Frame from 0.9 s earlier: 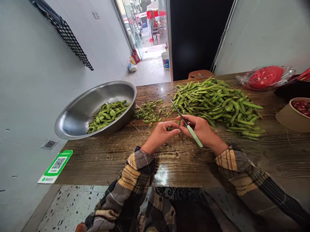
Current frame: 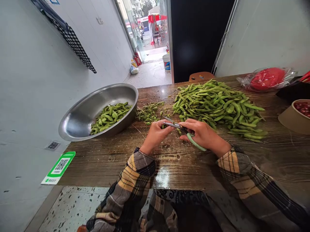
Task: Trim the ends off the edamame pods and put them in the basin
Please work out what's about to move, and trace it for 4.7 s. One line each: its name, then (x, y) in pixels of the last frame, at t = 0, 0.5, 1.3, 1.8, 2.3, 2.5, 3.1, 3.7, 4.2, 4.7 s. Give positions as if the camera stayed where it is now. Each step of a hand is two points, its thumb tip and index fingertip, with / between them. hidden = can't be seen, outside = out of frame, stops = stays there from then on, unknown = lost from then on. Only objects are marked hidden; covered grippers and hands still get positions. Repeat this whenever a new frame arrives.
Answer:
scissors with pale green handles: (183, 130) (186, 125) (183, 130) (193, 123) (190, 124) (190, 123) (187, 128) (186, 130) (189, 127) (185, 128)
green edamame pod: (169, 127) (164, 125) (166, 129) (165, 132) hidden hidden hidden hidden (159, 133) (163, 135)
green edamame pod: hidden (179, 133) (179, 133) (179, 133) (179, 129) (167, 126) (167, 124) (167, 127) (167, 120) (170, 122)
left hand: (177, 127)/(175, 127) (169, 122)/(167, 120) (174, 124)/(172, 124) (172, 122)/(171, 124) (178, 135)/(183, 134) (175, 127)/(175, 127) (174, 123)/(174, 126) (175, 127)/(175, 128) (167, 121)/(164, 121) (173, 124)/(169, 123)
right hand: (181, 138)/(177, 127) (181, 132)/(180, 121) (177, 139)/(175, 126) (184, 125)/(184, 117) (183, 127)/(183, 119) (183, 127)/(183, 118) (180, 137)/(179, 125) (181, 139)/(179, 129) (181, 133)/(181, 122) (179, 136)/(179, 123)

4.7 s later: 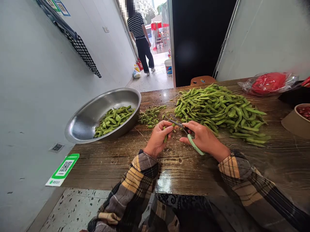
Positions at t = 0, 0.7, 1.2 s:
scissors with pale green handles: (186, 131) (187, 131) (199, 120)
right hand: (181, 139)/(181, 127) (183, 136)/(182, 126) (191, 122)/(192, 114)

